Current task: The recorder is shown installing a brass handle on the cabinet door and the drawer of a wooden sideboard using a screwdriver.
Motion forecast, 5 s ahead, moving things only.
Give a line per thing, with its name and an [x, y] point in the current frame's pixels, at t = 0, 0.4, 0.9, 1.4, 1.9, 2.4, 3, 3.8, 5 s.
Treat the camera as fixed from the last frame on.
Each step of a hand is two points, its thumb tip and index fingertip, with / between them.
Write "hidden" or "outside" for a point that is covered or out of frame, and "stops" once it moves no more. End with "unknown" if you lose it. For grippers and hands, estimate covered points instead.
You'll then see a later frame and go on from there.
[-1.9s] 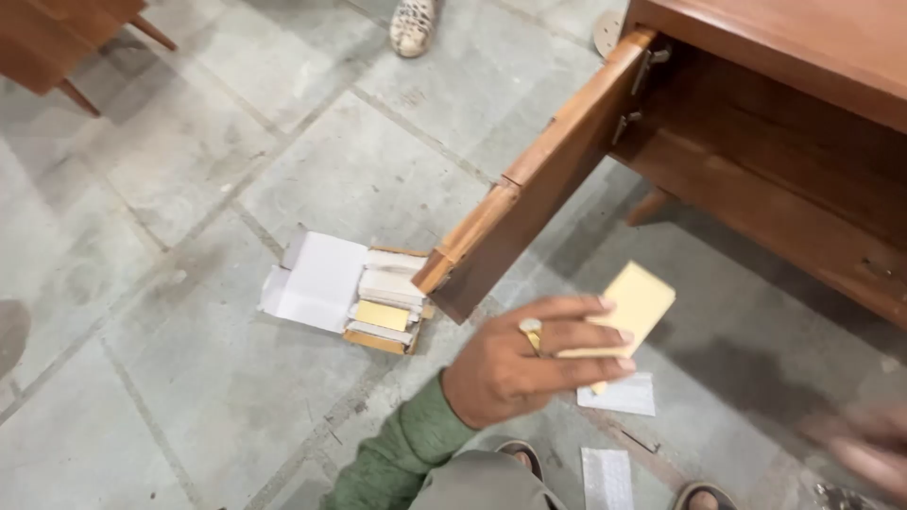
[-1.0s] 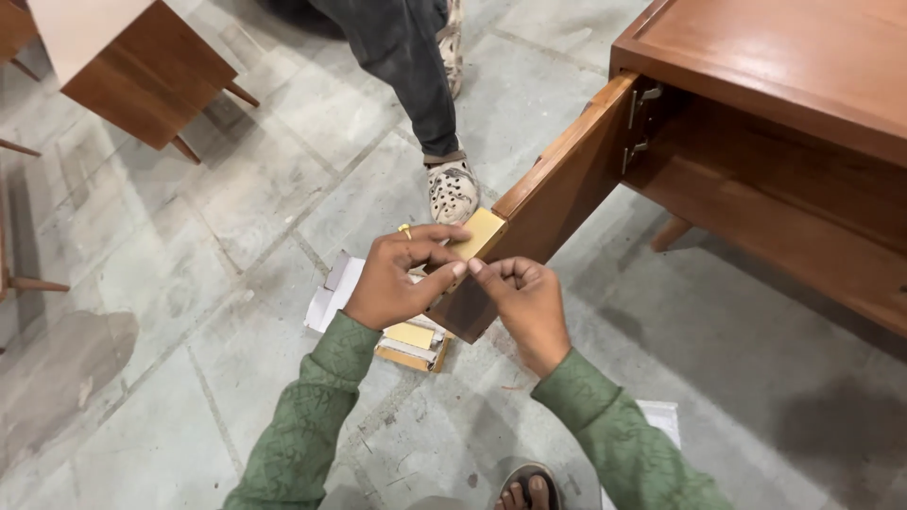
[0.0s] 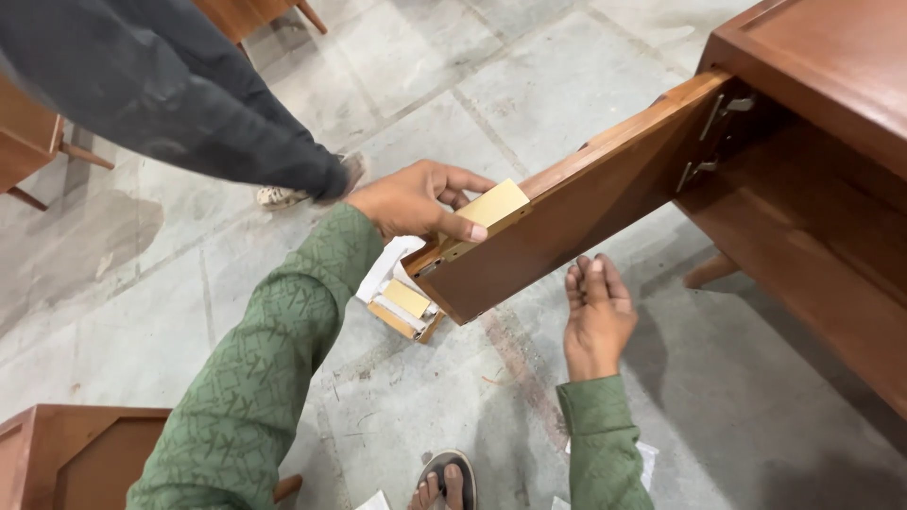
brass handle: [479, 217] [486, 217] [495, 219] [499, 229] [499, 235] [498, 233] [499, 238] [502, 238] [506, 226]
wooden cabinet door: [574, 198] [583, 197] [600, 197] [601, 204] [596, 213] [594, 213] [596, 210] [595, 213] [606, 207]
left hand: [477, 238]/[498, 193] [482, 240]/[504, 190] [495, 244]/[510, 185] [518, 239]/[515, 216] [516, 247]/[513, 219] [515, 245]/[514, 217] [515, 249]/[514, 218] [517, 251]/[517, 221] [523, 238]/[522, 214]
right hand: [598, 267]/[599, 256] [576, 241]/[579, 220] [553, 235]/[559, 219] [543, 239]/[546, 225] [543, 238]/[550, 229] [543, 239]/[549, 231] [535, 240]/[543, 250] [548, 236]/[537, 248] [568, 226]/[544, 244]

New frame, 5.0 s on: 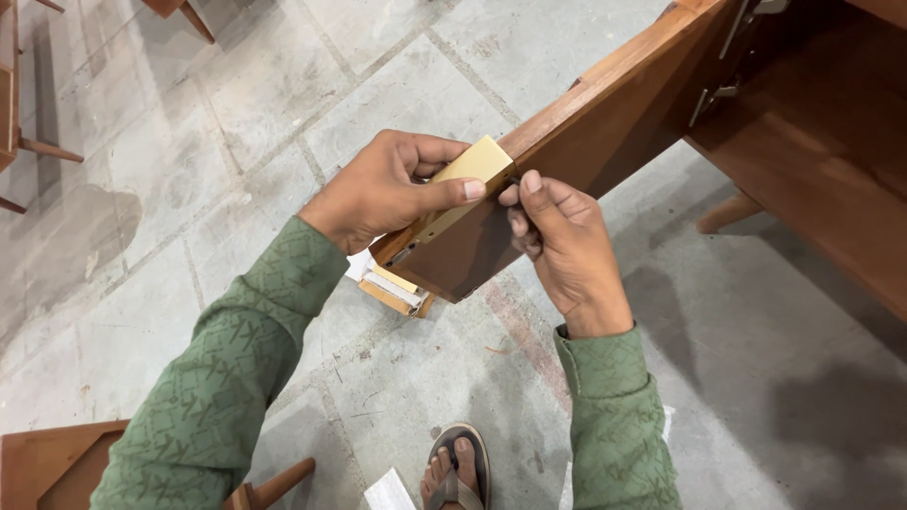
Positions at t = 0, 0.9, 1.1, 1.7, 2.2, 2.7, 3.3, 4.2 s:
wooden cabinet door: [567, 149] [565, 151] [564, 148] [561, 153] [554, 152] [551, 152] [545, 160] [544, 158]
small black screw: [512, 180] hidden hidden hidden hidden hidden [493, 190] [493, 190]
right hand: [532, 175]/[509, 198] [510, 176]/[517, 205] [512, 171]/[518, 199] [502, 185]/[509, 178] [523, 171]/[507, 212] [505, 171]/[508, 192] [585, 261]/[595, 246] [444, 250]/[443, 229]

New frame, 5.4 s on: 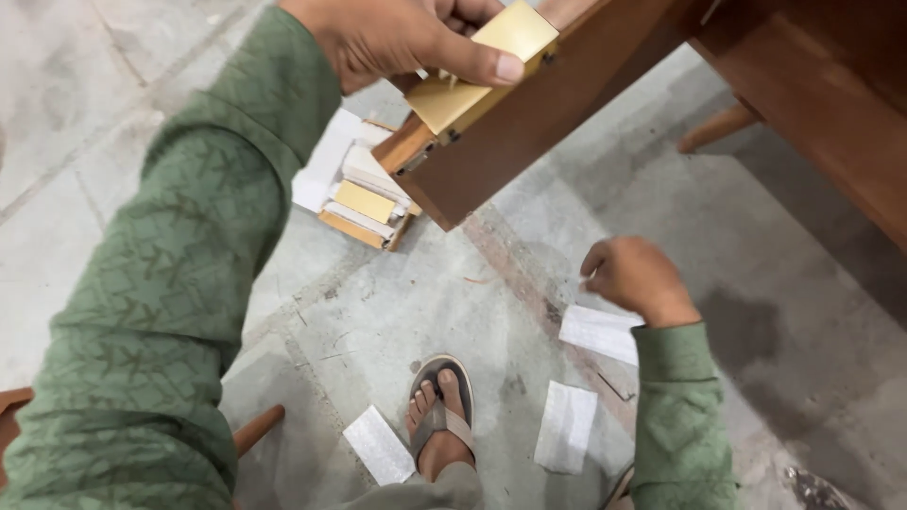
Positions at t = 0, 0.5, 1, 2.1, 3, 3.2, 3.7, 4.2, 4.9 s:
brass handle: [482, 67] [495, 62] [508, 58] [514, 72] [503, 81] [502, 83] [499, 81] stops
black Allen key: [615, 388] [615, 388] hidden [602, 68] [572, 80] [582, 92] [591, 93] [580, 97] [581, 96]
wooden cabinet door: [567, 78] [574, 77] [581, 76] [621, 42] [592, 40] [586, 45] [586, 49] [584, 61] [589, 56]
small black screw: [548, 58] [548, 58] [548, 58] [586, 55] [559, 64] [561, 69] [560, 68] [557, 70] [554, 64]
right hand: [588, 284]/[589, 273] [636, 383]/[650, 371] [628, 386]/[638, 381] [630, 100]/[622, 78] [600, 92]/[595, 64] [611, 128]/[605, 88] [646, 77]/[614, 96] [615, 112]/[634, 125] [591, 125]/[618, 107]

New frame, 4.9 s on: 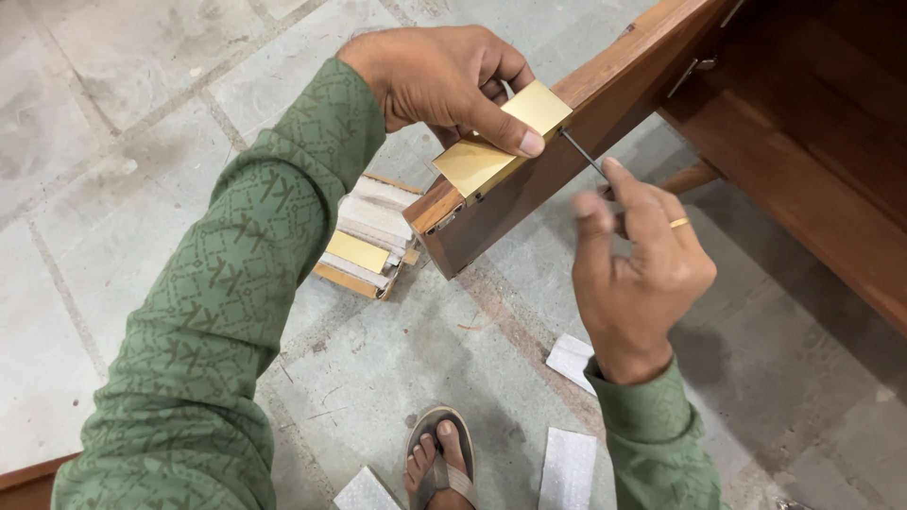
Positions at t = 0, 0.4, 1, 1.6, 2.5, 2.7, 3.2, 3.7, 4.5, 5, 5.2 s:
black Allen key: [588, 157] [591, 161] [590, 160] [588, 163] [588, 164] [586, 159] [591, 164] [586, 163] [534, 230] [514, 225] [512, 235]
right hand: [591, 180]/[611, 166] [631, 161]/[608, 191] [631, 173]/[594, 206] [606, 167]/[606, 180] [610, 186]/[588, 179] [578, 201]/[609, 172] [624, 160]/[606, 171] [604, 179]/[592, 212] [555, 241]/[572, 251] [536, 242]/[553, 249] [522, 248]/[548, 256]

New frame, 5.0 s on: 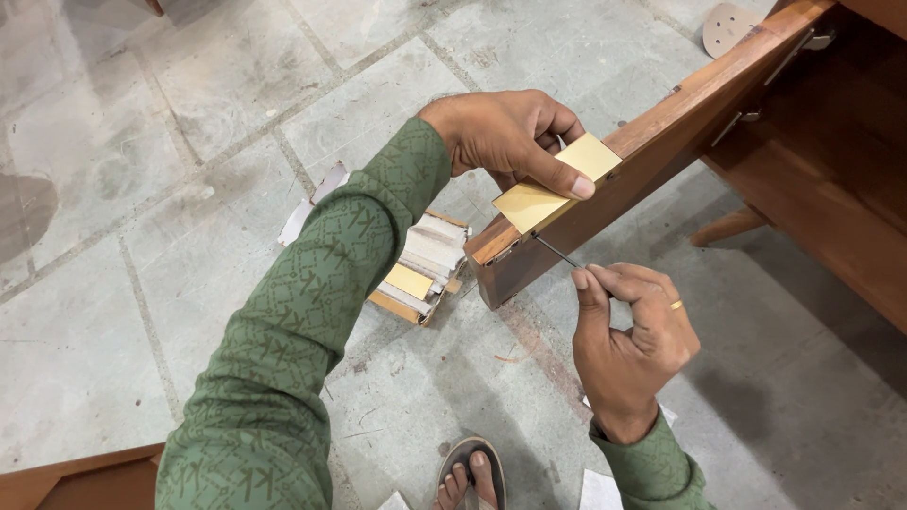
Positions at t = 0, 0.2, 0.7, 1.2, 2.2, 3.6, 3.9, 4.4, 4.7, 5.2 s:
left hand: [585, 196]/[582, 166] [585, 196]/[582, 166] [585, 197]/[582, 166] [584, 197]/[584, 166] [561, 210]/[582, 158] [561, 217]/[588, 157] stops
right hand: [580, 270]/[597, 277] [567, 275]/[592, 284] [558, 273]/[580, 282] [572, 284]/[569, 268] [571, 276]/[584, 294] [564, 284]/[551, 311] [584, 306]/[578, 275] [601, 269]/[563, 280] [578, 283]/[601, 269] [585, 281]/[564, 274]

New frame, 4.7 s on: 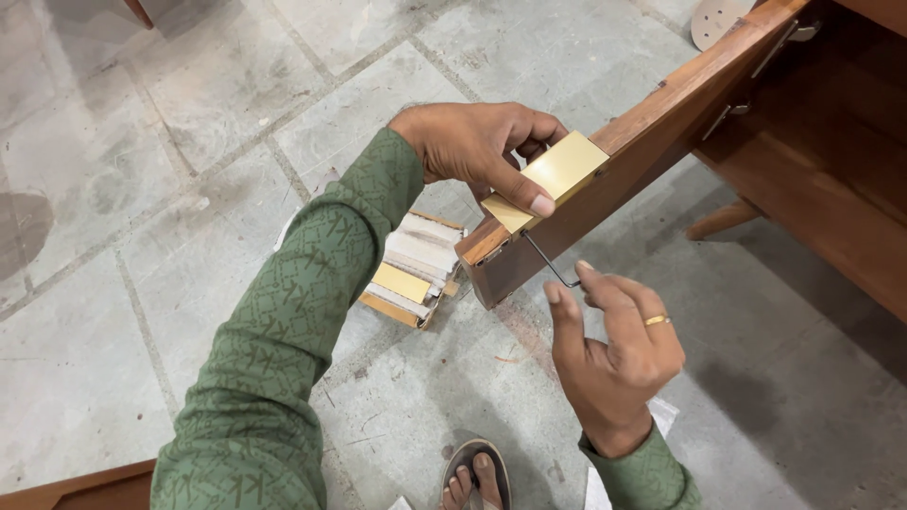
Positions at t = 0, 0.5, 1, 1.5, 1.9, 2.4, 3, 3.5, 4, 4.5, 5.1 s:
brass handle: [546, 181] [545, 185] [546, 182] [539, 185] [546, 188] [549, 190] [552, 199] [560, 213] [562, 214] [565, 216] [564, 206]
black Allen key: [550, 262] [548, 260] [544, 257] [543, 263] [551, 261] [628, 255] [615, 191] [605, 247] [634, 210] [649, 197] [619, 195]
wooden cabinet door: [626, 159] [626, 162] [628, 159] [626, 162] [637, 161] [640, 160] [646, 161] [655, 162] stops
small black screw: [598, 173] [598, 173] [598, 173] [598, 173] [598, 173] [598, 173] [609, 185] [615, 199] [622, 195] [618, 203] [616, 191]
small black screw: [524, 234] [526, 236] [522, 233] [527, 238] [543, 238] [570, 244] stops
left hand: [546, 216]/[572, 158] [545, 215]/[572, 159] [546, 215]/[575, 159] [540, 218]/[571, 167] [546, 221]/[575, 170] [552, 221]/[573, 173] [581, 210]/[577, 186] [591, 223]/[583, 201] [587, 218]/[582, 201] [584, 228]/[584, 202] [585, 217]/[587, 193]
right hand: [567, 280]/[590, 265] [575, 277]/[555, 271] [558, 279]/[574, 284] [581, 270]/[547, 272] [572, 278]/[560, 270] [650, 223]/[658, 211] [629, 195]/[629, 189] [630, 207]/[646, 196] [592, 256]/[618, 215] [684, 145]/[674, 136] [618, 200]/[635, 233]

